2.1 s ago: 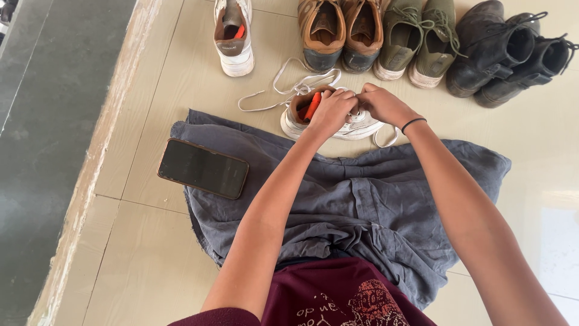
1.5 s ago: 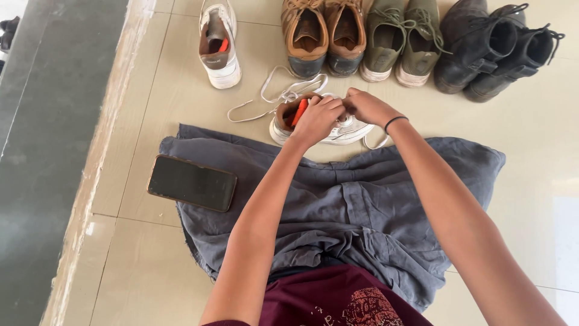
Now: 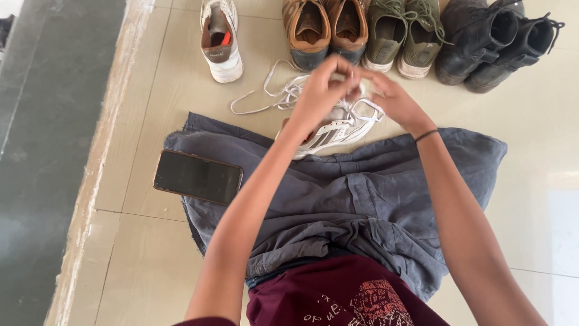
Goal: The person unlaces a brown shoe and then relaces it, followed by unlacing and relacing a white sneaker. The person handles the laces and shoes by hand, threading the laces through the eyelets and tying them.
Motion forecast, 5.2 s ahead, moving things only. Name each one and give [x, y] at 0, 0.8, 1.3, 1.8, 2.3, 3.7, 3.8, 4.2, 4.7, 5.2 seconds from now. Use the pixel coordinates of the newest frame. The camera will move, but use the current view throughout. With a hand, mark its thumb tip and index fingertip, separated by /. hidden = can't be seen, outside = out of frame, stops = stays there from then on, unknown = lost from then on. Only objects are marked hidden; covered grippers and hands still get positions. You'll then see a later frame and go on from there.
white sneaker with orange insert: [330, 129] [302, 98] [309, 110] [308, 107] [306, 110] [310, 110] [309, 110] [309, 109] [333, 114] [313, 105]
white shoelace: [294, 91] [333, 90] [349, 110] [327, 95] [324, 99] [329, 99] [329, 99] [327, 97] [329, 89] [306, 85]
left hand: [358, 76]/[353, 77] [270, 69]/[270, 64] [293, 83]/[293, 78] [307, 82]/[307, 82] [297, 88]/[304, 84] [304, 86]/[311, 83] [304, 86]/[310, 83] [310, 82]/[307, 81] [290, 61]/[283, 71] [245, 65]/[242, 70]
right hand: [368, 100]/[360, 78] [545, 98]/[523, 100] [528, 113]/[562, 128] [328, 100]/[330, 92] [327, 97]/[332, 109] [332, 101]/[332, 105] [333, 99]/[333, 104] [334, 100]/[333, 103] [385, 114]/[383, 120] [509, 100]/[502, 102]

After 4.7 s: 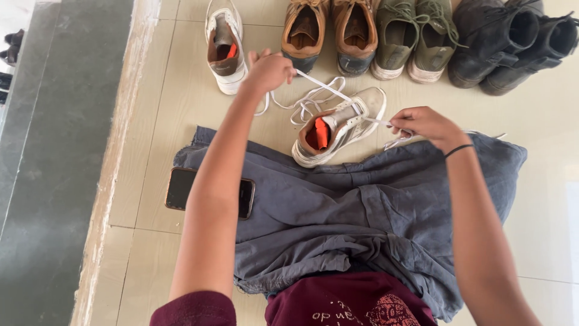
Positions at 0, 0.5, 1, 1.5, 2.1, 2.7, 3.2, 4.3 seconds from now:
white sneaker with orange insert: [339, 127] [318, 118] [312, 115] [312, 115] [305, 121] [311, 121] [316, 119] [323, 113]
white shoelace: [335, 98] [311, 94] [296, 98] [311, 97] [316, 97] [301, 91] [301, 87] hidden
left hand: [292, 72]/[286, 82] [247, 77]/[244, 82] [379, 119]/[389, 86] [425, 117]/[431, 100] [309, 104]/[301, 89] [301, 99]/[303, 94] [306, 93]/[309, 93] unknown
right hand: [394, 121]/[392, 127] [528, 102]/[521, 103] [482, 99]/[477, 102] [483, 85]/[486, 80] [338, 95]/[338, 94] [315, 100]/[317, 99] [318, 96]/[320, 94] [341, 105]/[355, 88]

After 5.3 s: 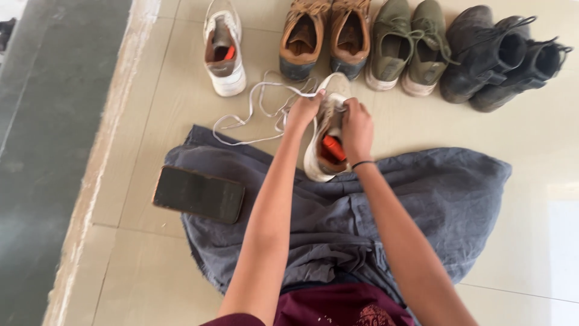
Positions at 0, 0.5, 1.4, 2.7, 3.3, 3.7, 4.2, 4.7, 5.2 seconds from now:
white shoelace: [276, 109] [305, 100] [283, 111] [295, 113] [289, 120] [288, 122] [292, 122] [290, 119] [310, 112]
left hand: [320, 93]/[313, 105] [290, 48]/[299, 55] [169, 89]/[155, 75] outside/[265, 7] [329, 116]/[329, 117] [330, 115]/[330, 117] [332, 114]/[331, 118] [330, 116]/[332, 118] [344, 86]/[333, 76]
right hand: [347, 113]/[346, 107] [343, 114]/[342, 106] [328, 100]/[331, 101] [341, 109]/[347, 109] [346, 122]/[342, 117] [345, 121]/[341, 116] [346, 123]/[343, 120] [341, 118]/[340, 116] [369, 111]/[368, 110]

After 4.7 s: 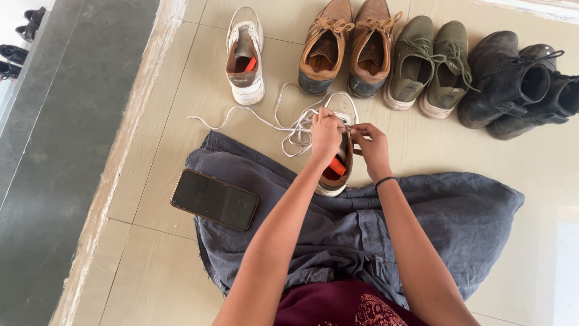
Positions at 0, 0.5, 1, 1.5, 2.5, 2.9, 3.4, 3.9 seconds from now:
white sneaker with orange insert: [337, 145] [339, 141] [341, 146] [343, 151] [354, 161] [355, 160] [358, 157] [358, 157]
white shoelace: [300, 129] [321, 124] [335, 119] [353, 125] [318, 134] [311, 127] stops
left hand: [341, 129]/[343, 131] [359, 103]/[348, 92] [334, 144]/[326, 104] [331, 146]/[329, 138] [353, 154]/[347, 140] [345, 147]/[347, 139] stops
right hand: [352, 133]/[351, 131] [381, 128]/[380, 127] [388, 129]/[386, 130] outside [410, 141]/[415, 137] [547, 156]/[545, 148] [378, 153]/[384, 146] [371, 153]/[373, 153]

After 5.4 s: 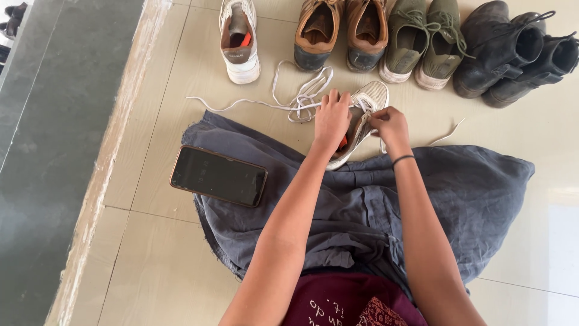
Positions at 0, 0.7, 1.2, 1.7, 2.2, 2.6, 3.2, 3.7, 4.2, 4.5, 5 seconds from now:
white shoelace: [306, 98] [310, 98] [310, 98] [310, 98] [311, 99] [309, 101] [307, 91] [304, 95] [321, 94] [324, 97] [309, 95]
left hand: [347, 112]/[348, 102] [346, 110]/[346, 102] [348, 111]/[348, 99] [348, 111]/[347, 101] [347, 102]/[347, 100] [346, 103]/[345, 103] [342, 103]/[340, 104] [338, 81]/[331, 79] [230, 10]/[227, 7] [307, 83]/[317, 80] [343, 94]/[347, 97]
right hand: [370, 120]/[375, 118] outside/[568, 125] unknown

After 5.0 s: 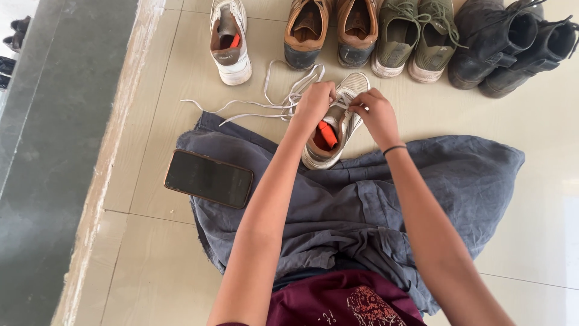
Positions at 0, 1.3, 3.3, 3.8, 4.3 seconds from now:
white sneaker with orange insert: [336, 121] [336, 127] [346, 131] stops
white shoelace: [294, 98] [293, 99] [317, 99] hidden hidden
left hand: [327, 96]/[332, 98] [324, 99]/[323, 92] outside unknown
right hand: [352, 109]/[353, 105] [341, 109]/[344, 103] [339, 137]/[358, 118] [345, 137]/[357, 122] [352, 124]/[358, 122]

